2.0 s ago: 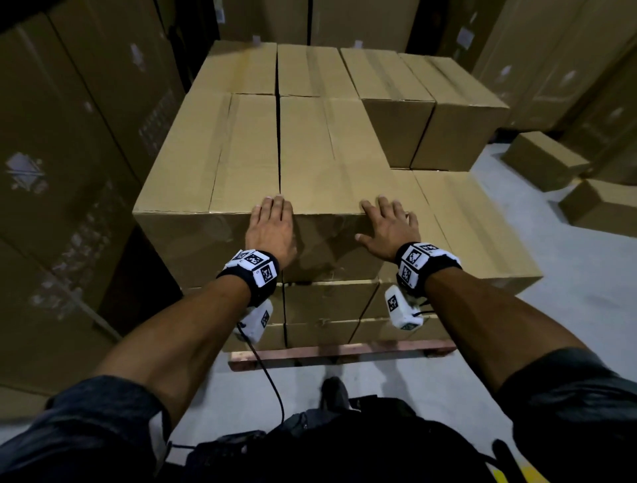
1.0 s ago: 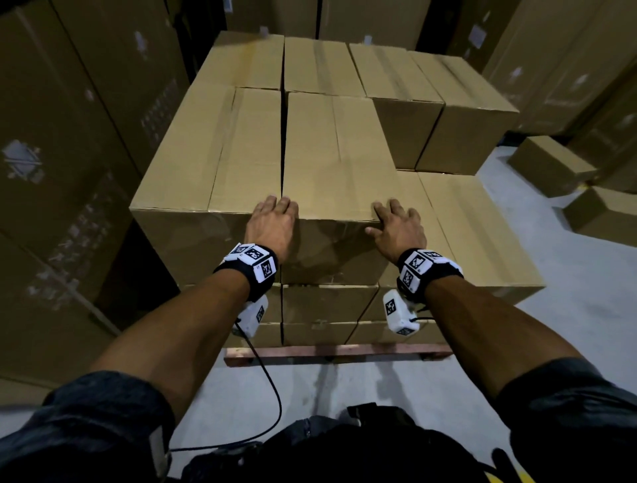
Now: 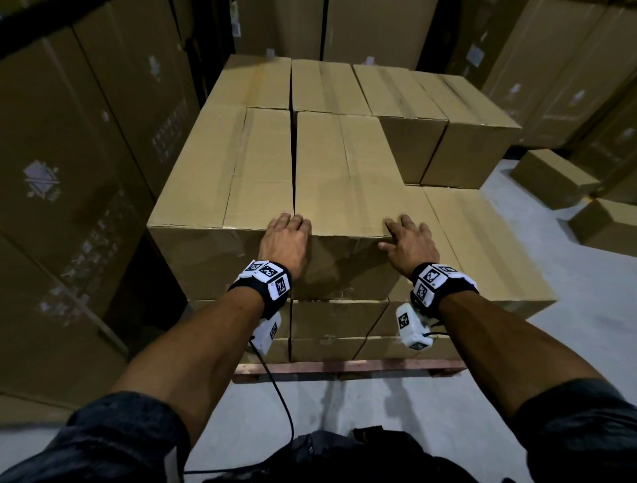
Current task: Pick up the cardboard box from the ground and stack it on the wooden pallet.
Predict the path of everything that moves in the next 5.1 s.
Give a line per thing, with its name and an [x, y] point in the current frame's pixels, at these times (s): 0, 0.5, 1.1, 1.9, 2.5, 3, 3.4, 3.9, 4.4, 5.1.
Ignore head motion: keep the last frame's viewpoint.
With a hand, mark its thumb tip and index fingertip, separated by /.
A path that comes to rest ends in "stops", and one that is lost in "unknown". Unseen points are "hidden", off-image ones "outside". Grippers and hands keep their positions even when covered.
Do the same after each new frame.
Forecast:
left hand: [300, 248]/[306, 215] [304, 246]/[308, 220] [277, 191]/[272, 190] [205, 153]/[203, 158] [217, 151]/[201, 156] [217, 154]/[200, 157] [220, 152]/[197, 144] [270, 180]/[262, 173] [298, 240]/[301, 204] [299, 240]/[305, 206]
right hand: [381, 244]/[389, 219] [381, 246]/[388, 222] [339, 189]/[341, 184] [277, 154]/[288, 163] [285, 163]/[292, 168] [287, 160]/[298, 158] [287, 168]/[293, 158] [288, 182]/[295, 170] [304, 222]/[317, 194] [315, 241]/[326, 202]

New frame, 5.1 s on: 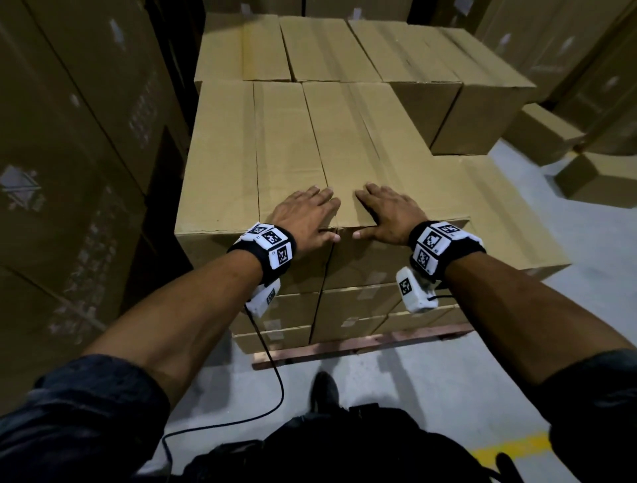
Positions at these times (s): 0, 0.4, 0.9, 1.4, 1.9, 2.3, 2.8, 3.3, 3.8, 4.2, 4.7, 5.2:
left hand: [339, 235]/[339, 196] [340, 235]/[338, 195] [305, 207]/[290, 174] [185, 120]/[172, 123] [168, 79]/[160, 86] [191, 67]/[185, 81] [219, 75]/[212, 94] [220, 59]/[222, 72] [230, 65]/[228, 91] [233, 66]/[227, 90] [230, 59]/[220, 77] [229, 58]/[226, 77]
right hand: [353, 233]/[358, 189] [353, 234]/[358, 189] [344, 205]/[347, 182] [258, 112]/[278, 111] [250, 72]/[271, 77] [267, 82]/[283, 91] [282, 72]/[297, 83] [272, 58]/[287, 65] [278, 59]/[290, 58] [274, 56]/[286, 57] [283, 57]/[285, 56] [300, 70]/[307, 67]

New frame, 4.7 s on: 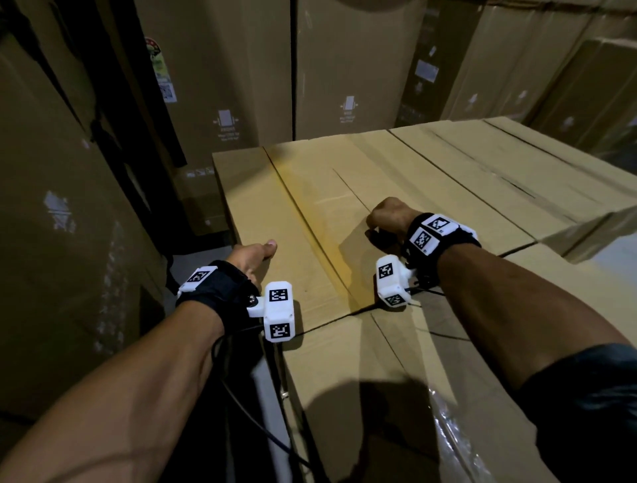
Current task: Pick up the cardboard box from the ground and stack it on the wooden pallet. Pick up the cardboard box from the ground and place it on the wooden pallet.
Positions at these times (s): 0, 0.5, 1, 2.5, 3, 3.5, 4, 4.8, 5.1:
left hand: [276, 238]/[251, 255] [276, 238]/[266, 258] [277, 241]/[264, 261] [309, 297]/[266, 277] outside unknown
right hand: [368, 226]/[373, 226] [415, 253]/[407, 234] [407, 261]/[404, 230] [476, 311]/[477, 287] outside unknown

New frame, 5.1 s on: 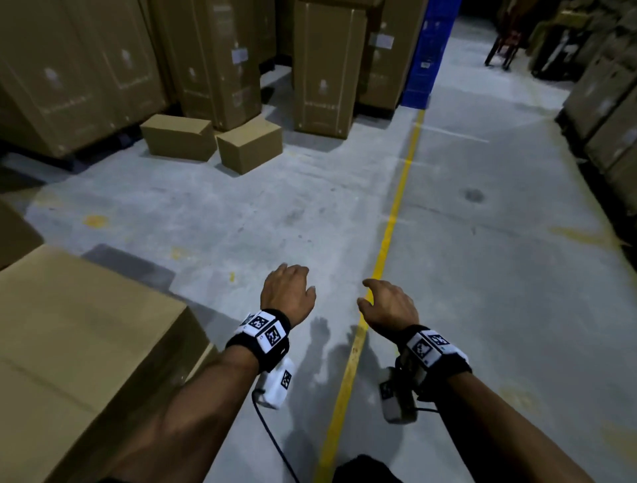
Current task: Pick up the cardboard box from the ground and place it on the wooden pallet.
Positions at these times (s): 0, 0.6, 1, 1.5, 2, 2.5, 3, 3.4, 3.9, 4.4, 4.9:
long taped cardboard box: [250, 144] [250, 144] [250, 144] [250, 144] [250, 144] [250, 144] [250, 144] [251, 144] [254, 132] [270, 73] [279, 59]
left hand: [312, 282]/[305, 266] [306, 151]/[298, 147] [277, 119]/[270, 118] [252, 89]/[247, 90] [235, 61]/[231, 61] [229, 66]/[228, 68] [239, 111]/[237, 111] [246, 127]/[244, 127] [248, 113]/[247, 113] [261, 53]/[263, 51] [270, 40]/[280, 31]
right hand: [360, 295]/[366, 278] [338, 148]/[338, 142] [306, 117]/[306, 115] [275, 92]/[277, 91] [255, 66]/[258, 66] [248, 72]/[256, 76] [251, 113]/[263, 118] [252, 130]/[266, 134] [255, 119]/[269, 120] [266, 55]/[281, 55] [267, 42]/[276, 41]

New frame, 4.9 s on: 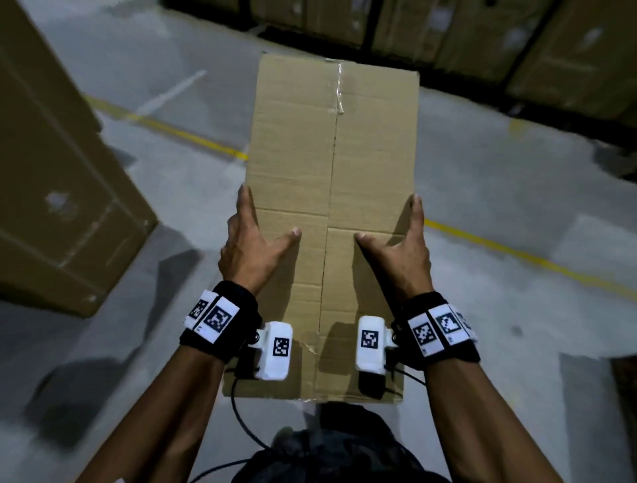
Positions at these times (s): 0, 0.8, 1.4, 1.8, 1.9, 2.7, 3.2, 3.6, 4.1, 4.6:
long taped cardboard box: [328, 229] [582, 190] outside outside outside outside outside outside outside outside
left hand: [298, 226]/[239, 182] [597, 155]/[575, 113] outside outside outside outside outside outside outside outside
right hand: [363, 231]/[422, 194] outside outside outside outside outside outside outside outside outside

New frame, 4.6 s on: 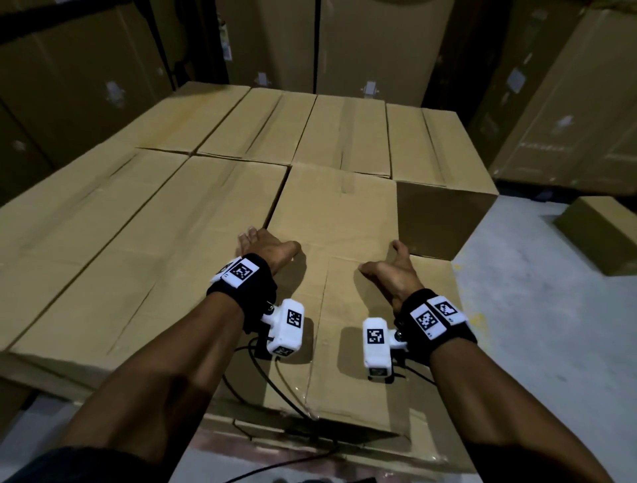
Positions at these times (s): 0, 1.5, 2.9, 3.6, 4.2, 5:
long taped cardboard box: [331, 274] [326, 256] [329, 266] stops
left hand: [293, 247]/[255, 230] [280, 294]/[258, 296] [234, 392]/[235, 321] [234, 393]/[234, 323] [328, 451]/[330, 395] outside
right hand: [355, 267]/[387, 242] [359, 308]/[390, 278] [345, 402]/[377, 338] [348, 405]/[380, 349] [436, 465]/[446, 437] outside

